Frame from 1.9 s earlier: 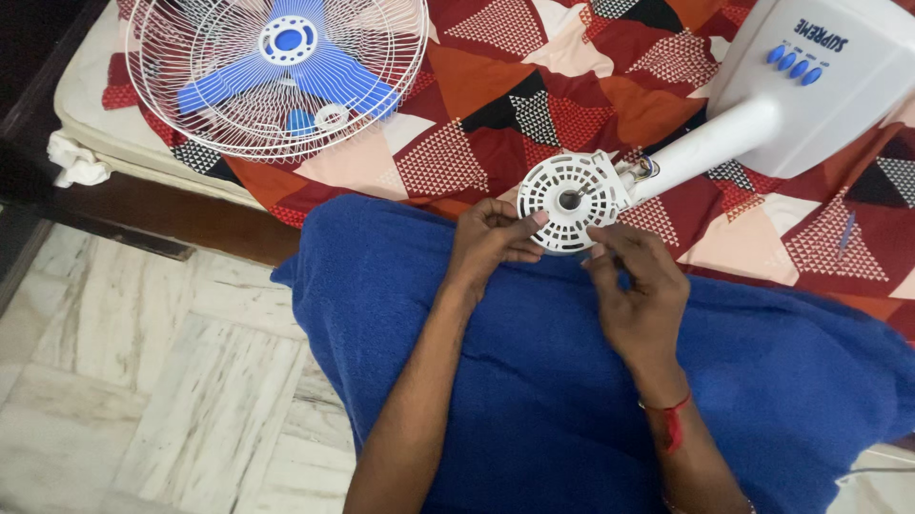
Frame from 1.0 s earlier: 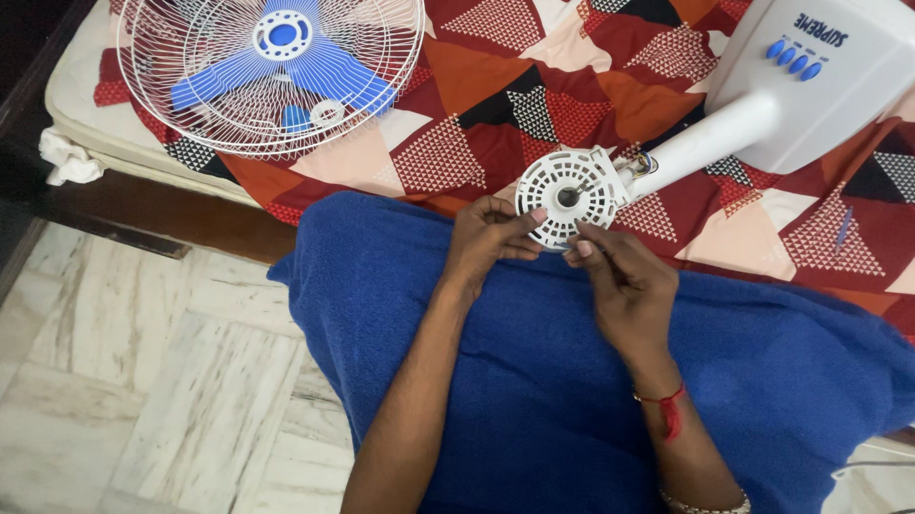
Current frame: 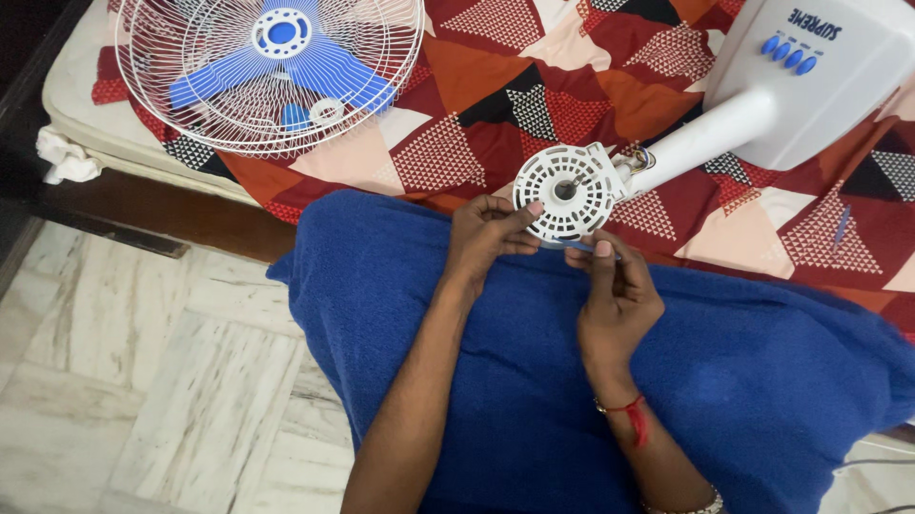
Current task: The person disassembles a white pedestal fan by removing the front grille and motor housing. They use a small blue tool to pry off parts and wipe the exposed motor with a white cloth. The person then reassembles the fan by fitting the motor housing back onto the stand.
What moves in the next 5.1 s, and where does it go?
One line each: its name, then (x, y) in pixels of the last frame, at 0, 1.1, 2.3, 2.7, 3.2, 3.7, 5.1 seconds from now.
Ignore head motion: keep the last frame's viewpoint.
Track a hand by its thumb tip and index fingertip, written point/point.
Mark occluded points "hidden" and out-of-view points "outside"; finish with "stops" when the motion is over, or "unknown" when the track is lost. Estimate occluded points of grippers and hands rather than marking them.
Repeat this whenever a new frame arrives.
small blue pry tool: (578, 246) (593, 243) (585, 258) (584, 245) (589, 232) (535, 232) (496, 211)
left hand: (537, 204)/(520, 209) (540, 216)/(530, 224) (538, 221)/(521, 227) (533, 212)/(518, 216) (526, 215)/(507, 202) (524, 219)/(500, 195) (504, 208)/(481, 187)
right hand: (605, 246)/(597, 232) (600, 240)/(593, 245) (594, 250)/(594, 254) (589, 242)/(583, 245) (586, 230)/(610, 198) (568, 262)/(579, 253) (574, 216)/(630, 159)

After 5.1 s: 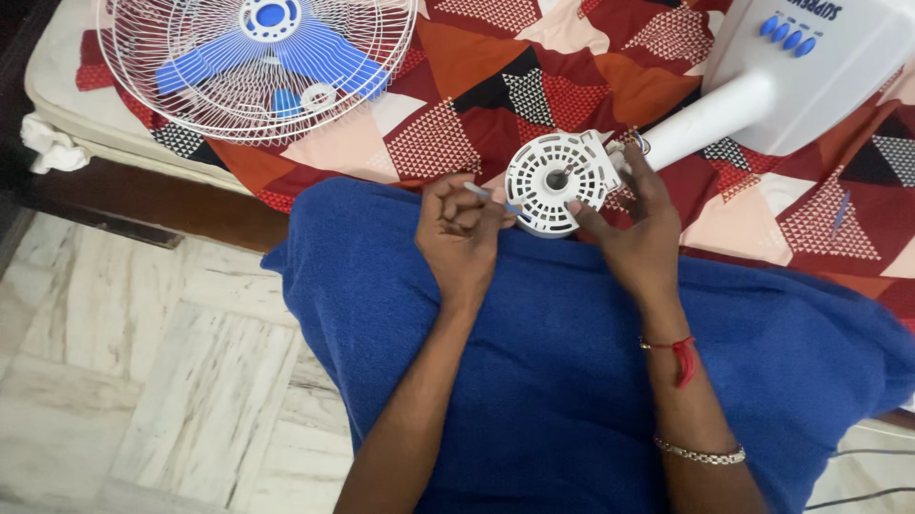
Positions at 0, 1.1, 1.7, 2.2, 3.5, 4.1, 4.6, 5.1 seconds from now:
left hand: (500, 195)/(476, 173) (479, 190)/(492, 174) (488, 196)/(503, 182) (504, 202)/(512, 187) (487, 184)/(487, 198) (483, 193)/(481, 217) stops
right hand: (572, 203)/(629, 144) (567, 204)/(605, 160) (569, 206)/(605, 160) (568, 206)/(605, 163) (539, 256)/(610, 147) (525, 227)/(613, 149) (521, 221)/(611, 153) (517, 219)/(603, 167)

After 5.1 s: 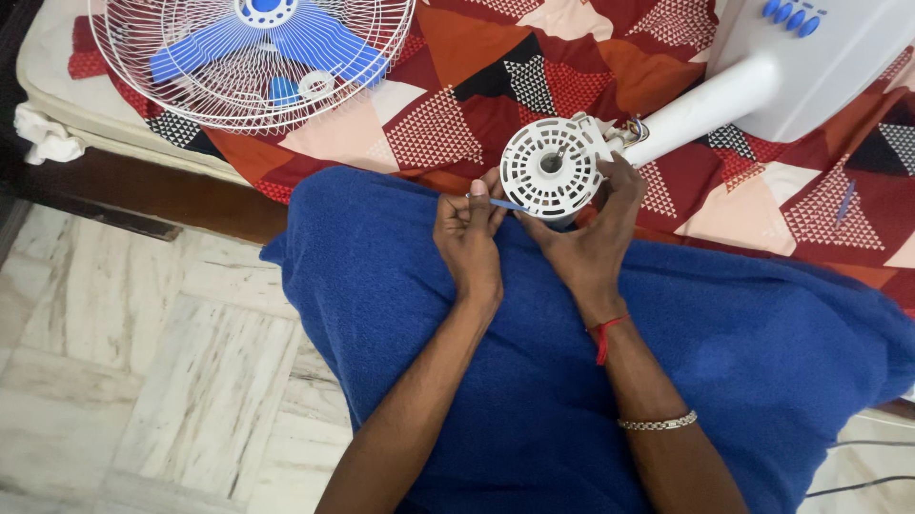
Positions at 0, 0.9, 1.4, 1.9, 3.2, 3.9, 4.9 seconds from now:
right hand: (518, 209)/(606, 156) (529, 210)/(580, 181) (521, 212)/(571, 193) (519, 216)/(567, 187) (525, 214)/(563, 190) (513, 209)/(563, 178) (522, 214)/(578, 187)

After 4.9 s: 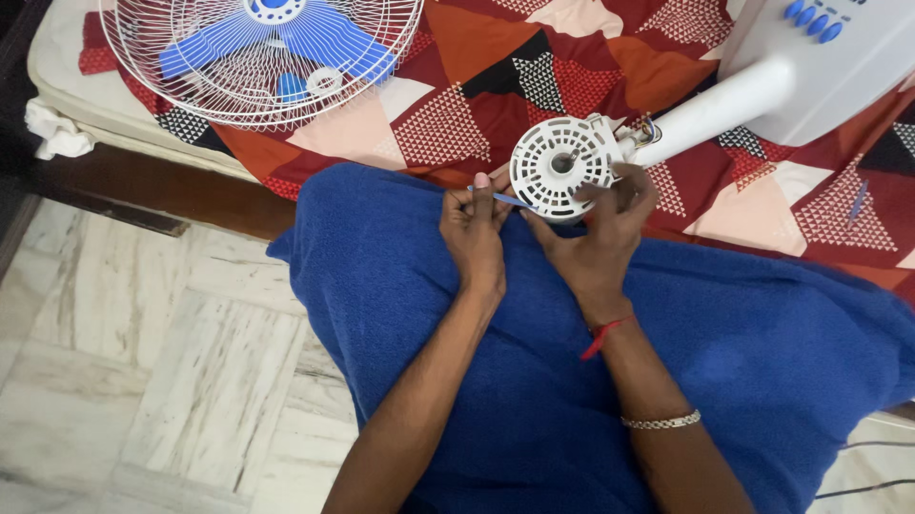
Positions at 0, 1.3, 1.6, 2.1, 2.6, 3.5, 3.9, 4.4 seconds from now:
left hand: (478, 178)/(483, 200) (472, 176)/(477, 199) (469, 177)/(475, 198) (466, 177)/(474, 196) (470, 178)/(478, 199) (468, 184)/(476, 205) (476, 175)/(488, 191) (484, 176)/(504, 167)
right hand: (527, 211)/(583, 185) (521, 205)/(612, 154) (521, 208)/(601, 155) (523, 204)/(578, 149) (513, 207)/(634, 123) (517, 208)/(624, 127) (527, 209)/(621, 135) (523, 208)/(629, 140)

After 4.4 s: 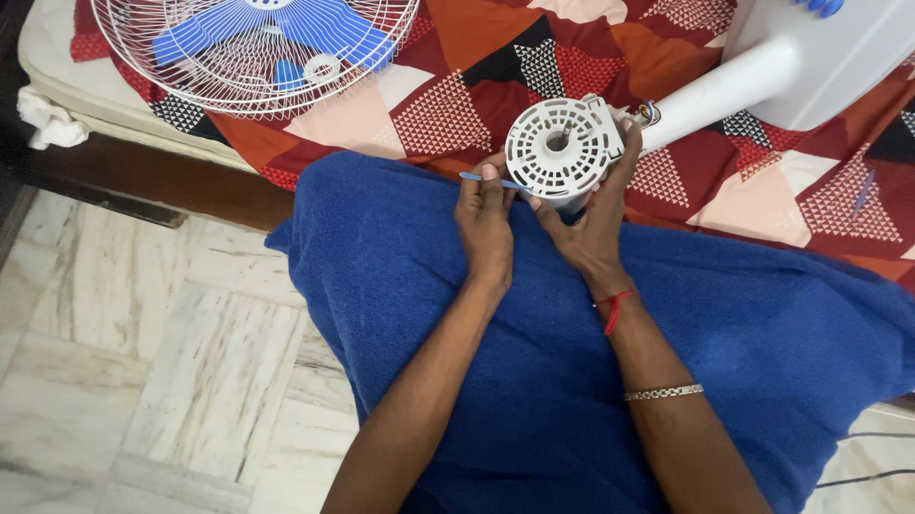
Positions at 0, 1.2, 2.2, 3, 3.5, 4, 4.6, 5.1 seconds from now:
left hand: (488, 167)/(508, 158) (482, 166)/(509, 167) (495, 161)/(520, 160) (497, 171)/(510, 185) (494, 171)/(503, 191) (505, 172)/(500, 203) (498, 174)/(500, 201) (505, 178)/(504, 204)
right hand: (527, 200)/(636, 130) (531, 196)/(629, 130) (537, 192)/(639, 137) (540, 200)/(626, 109) (545, 204)/(573, 110) (543, 203)/(588, 92) (550, 205)/(621, 102) (545, 206)/(614, 102)

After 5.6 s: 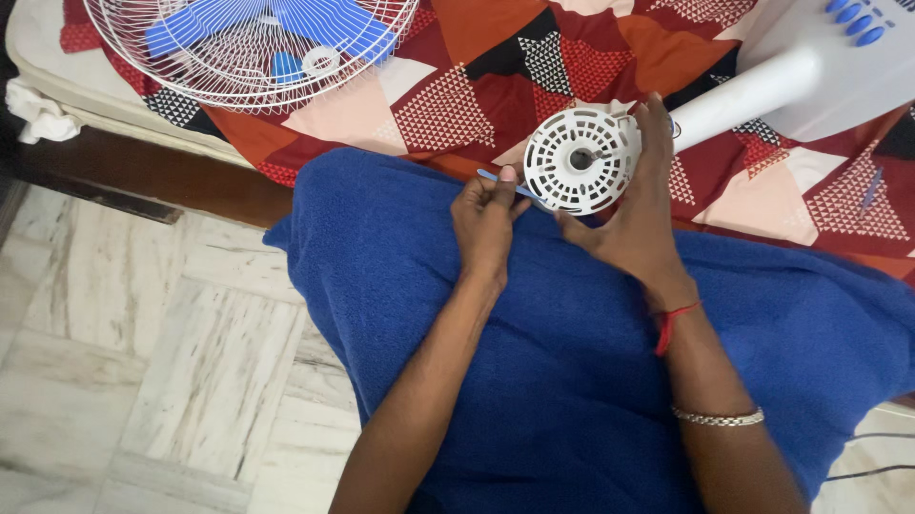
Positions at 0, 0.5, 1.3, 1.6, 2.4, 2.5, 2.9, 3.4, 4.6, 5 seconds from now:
white fan with round motor housing: (579, 160) (573, 151) (574, 145) (571, 141) (568, 143) stops
left hand: (507, 168)/(516, 188) (506, 159)/(517, 173) (500, 152)/(508, 174) (498, 155)/(504, 177) (496, 156)/(504, 179) (496, 159)/(504, 180) (495, 160)/(508, 173) (497, 161)/(511, 174) (494, 157)/(501, 178) (492, 158)/(501, 177)
right hand: (558, 211)/(645, 109) (525, 202)/(656, 133) (526, 188)/(646, 126) (522, 188)/(646, 114) (526, 187)/(631, 119) (527, 183)/(630, 119) (528, 185)/(632, 123) (519, 194)/(629, 120) (517, 183)/(627, 120) (517, 187)/(621, 128)

